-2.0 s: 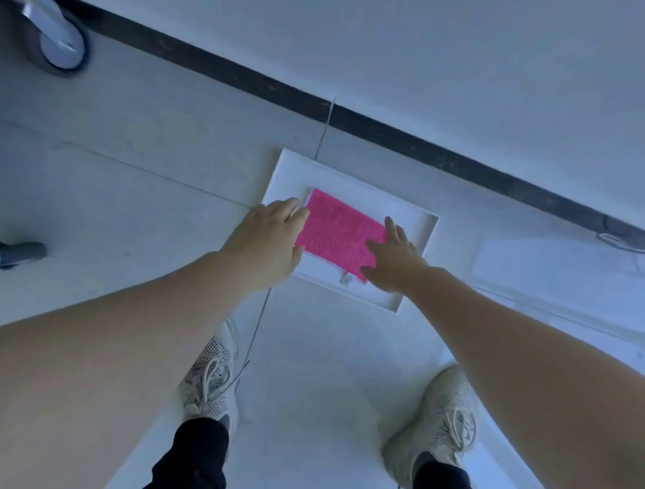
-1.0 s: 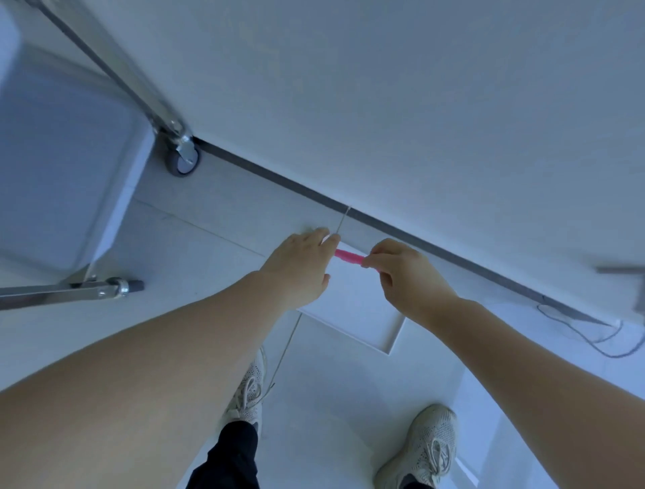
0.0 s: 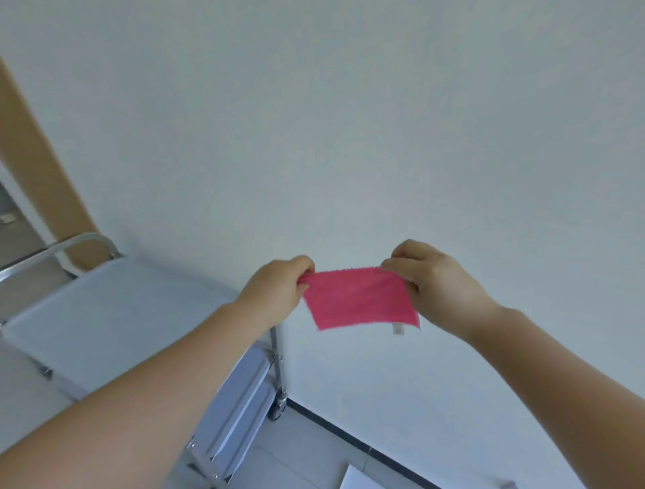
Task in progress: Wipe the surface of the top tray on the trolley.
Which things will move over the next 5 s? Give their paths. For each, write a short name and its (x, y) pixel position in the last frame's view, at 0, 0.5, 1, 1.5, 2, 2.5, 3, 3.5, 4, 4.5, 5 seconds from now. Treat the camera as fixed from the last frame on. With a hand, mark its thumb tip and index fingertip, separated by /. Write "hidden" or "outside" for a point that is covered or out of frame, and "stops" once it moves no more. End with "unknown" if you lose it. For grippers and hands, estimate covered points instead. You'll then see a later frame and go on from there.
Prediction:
pink cloth: (359, 297) (252, 356) (31, 343) (80, 313) (118, 317) (110, 381) (143, 403) (148, 407) (201, 373) (206, 369) (189, 380)
left hand: (306, 282)/(310, 272) (158, 324)/(174, 318) outside (10, 289)/(18, 293) (76, 292)/(79, 296) (96, 328)/(109, 326) (112, 362)/(132, 345) (123, 365)/(144, 353) (123, 365)/(144, 355) (121, 362)/(141, 353) (113, 358)/(133, 345)
right hand: (411, 277)/(382, 271) (329, 321)/(306, 321) (70, 309)/(65, 314) (109, 288)/(107, 295) (141, 307)/(139, 310) (144, 377)/(137, 374) (114, 405)/(128, 389) (120, 408)/(136, 388) (178, 366)/(198, 351) (188, 357)/(203, 343) (167, 369)/(188, 356)

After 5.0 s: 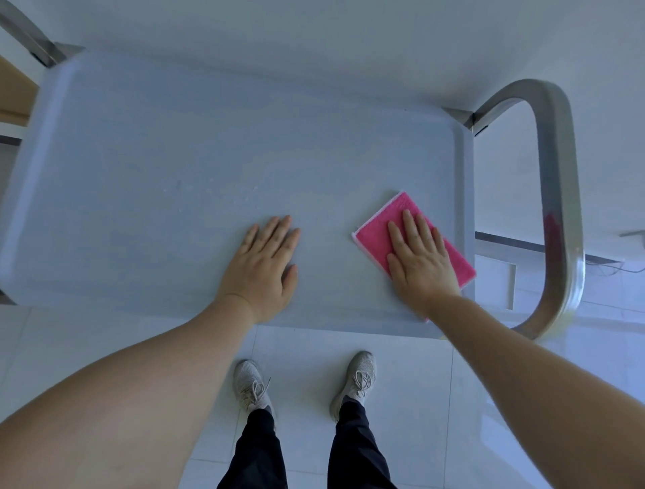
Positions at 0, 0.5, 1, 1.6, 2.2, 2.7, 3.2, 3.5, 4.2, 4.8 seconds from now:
pink cloth: (414, 253) (380, 278) (422, 207) (431, 148) (360, 231) (351, 277) (352, 277) (345, 234) (373, 140) (322, 218)
left hand: (292, 264)/(291, 231) (293, 263)/(292, 230) (292, 262)/(293, 231) (290, 262)/(291, 231) (297, 261)/(292, 230) (299, 261)/(292, 230) (223, 252)/(221, 228) (220, 254)/(220, 227) (215, 253)/(220, 227) (215, 249)/(222, 224)
right hand: (390, 253)/(393, 221) (361, 287)/(355, 252) (400, 205)/(402, 174) (407, 140)/(416, 113) (338, 237)/(338, 205) (330, 287)/(327, 251) (330, 286)/(328, 249) (326, 244)/(318, 210) (350, 137)/(355, 108) (299, 224)/(299, 192)

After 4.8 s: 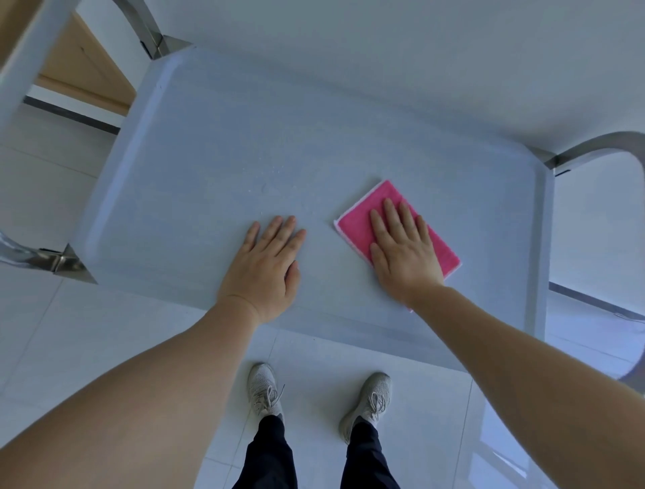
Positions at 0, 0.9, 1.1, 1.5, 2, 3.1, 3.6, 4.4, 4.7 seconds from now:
pink cloth: (397, 242) (375, 263) (384, 216) (411, 158) (393, 181) (319, 292) (312, 216) (346, 136) (301, 166)
left hand: (294, 259)/(297, 234) (290, 257)/(287, 230) (289, 257)/(286, 229) (286, 257)/(283, 232) (289, 256)/(285, 230) (200, 235)/(198, 203) (191, 233)/(188, 202) (186, 232)/(183, 206) (182, 232)/(178, 206)
right hand: (374, 244)/(375, 212) (354, 272)/(347, 236) (361, 220)/(358, 187) (387, 153)/(393, 125) (370, 179)/(373, 149) (297, 310)/(285, 273) (291, 225)/(278, 193) (320, 133)/(321, 103) (276, 171)/(270, 140)

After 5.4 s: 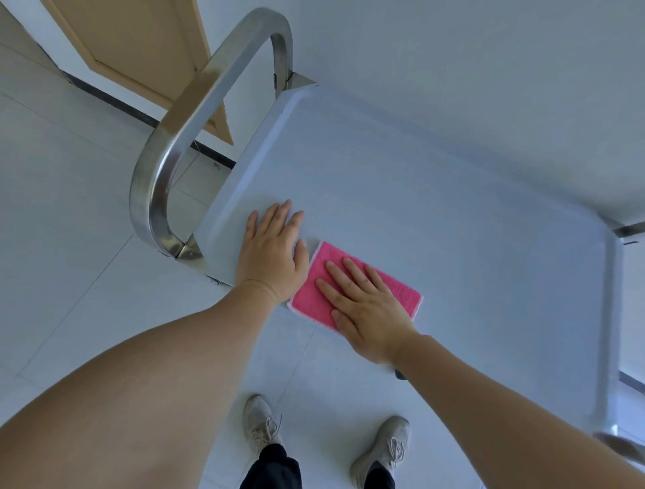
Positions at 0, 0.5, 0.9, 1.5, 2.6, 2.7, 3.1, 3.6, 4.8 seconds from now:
pink cloth: (354, 296) (348, 293) (342, 245) (384, 149) (308, 221) (310, 222) (342, 168) (336, 120) (274, 185)
left hand: (300, 239)/(297, 210) (252, 228)/(254, 196) (247, 226)/(248, 192) (247, 227)/(250, 198) (251, 225)/(245, 205) (252, 222)/(244, 200) (251, 225)/(241, 204) (250, 227)/(240, 206) (204, 294)/(208, 277)
right hand: (334, 309)/(320, 275) (327, 304)/(315, 270) (326, 258)/(308, 228) (362, 145)/(359, 119) (288, 234)/(273, 202) (292, 234)/(277, 202) (320, 167)/(315, 139) (312, 114)/(310, 89) (248, 195)/(233, 161)

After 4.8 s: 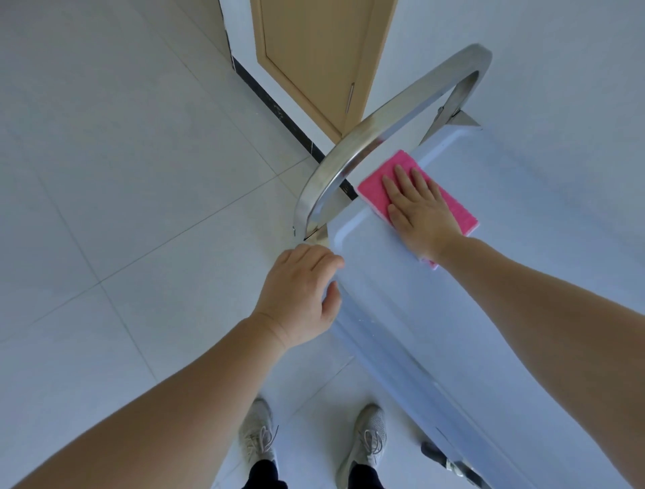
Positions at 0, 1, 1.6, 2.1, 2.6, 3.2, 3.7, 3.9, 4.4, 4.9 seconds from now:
pink cloth: (417, 207) (371, 270) (367, 280) (417, 334) (435, 353) (348, 274) (453, 378) (516, 451) outside outside
left hand: (327, 284)/(335, 269) (286, 356)/(299, 339) (277, 379)/(294, 361) (275, 384)/(295, 366) (308, 382)/(327, 363) (253, 408)/(266, 386) outside/(345, 476) outside outside outside
right hand: (389, 208)/(387, 172) (347, 273)/(344, 231) (334, 283)/(332, 242) (383, 339)/(386, 294) (404, 360)/(396, 320) (336, 296)/(307, 256) (436, 396)/(411, 357) (497, 465)/(468, 421) outside outside

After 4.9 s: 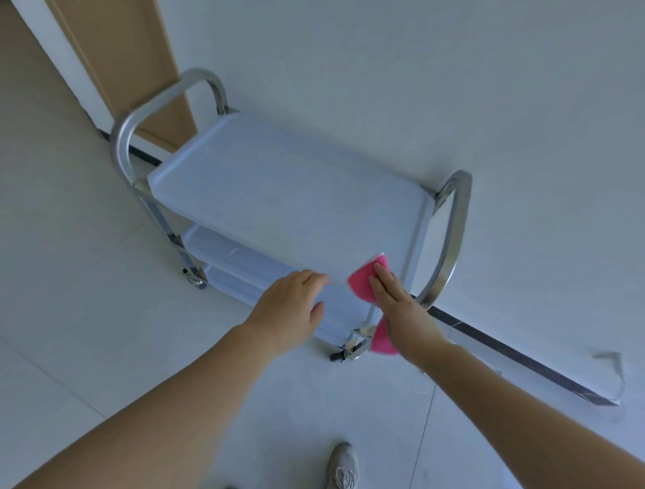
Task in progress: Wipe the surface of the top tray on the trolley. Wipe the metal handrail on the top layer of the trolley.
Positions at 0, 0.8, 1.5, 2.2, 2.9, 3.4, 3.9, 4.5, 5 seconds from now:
pink cloth: (380, 302) (447, 264) (451, 240) (457, 185) (439, 263) (363, 154) (262, 78) (191, 46) (214, 78)
left hand: (321, 299)/(325, 276) (427, 232)/(434, 224) (393, 205)/(405, 210) (392, 175)/(402, 177) (346, 180)/(361, 185) (302, 129)/(318, 114) (255, 38)/(259, 31) (153, 5)/(160, 5) (204, 59)/(199, 74)
right hand: (386, 314)/(370, 271) (446, 291)/(466, 237) (452, 227)/(469, 210) (463, 171)/(466, 171) (441, 250)/(456, 256) (369, 145)/(382, 127) (263, 86)/(259, 46) (224, 68)/(216, 57) (229, 84)/(220, 83)

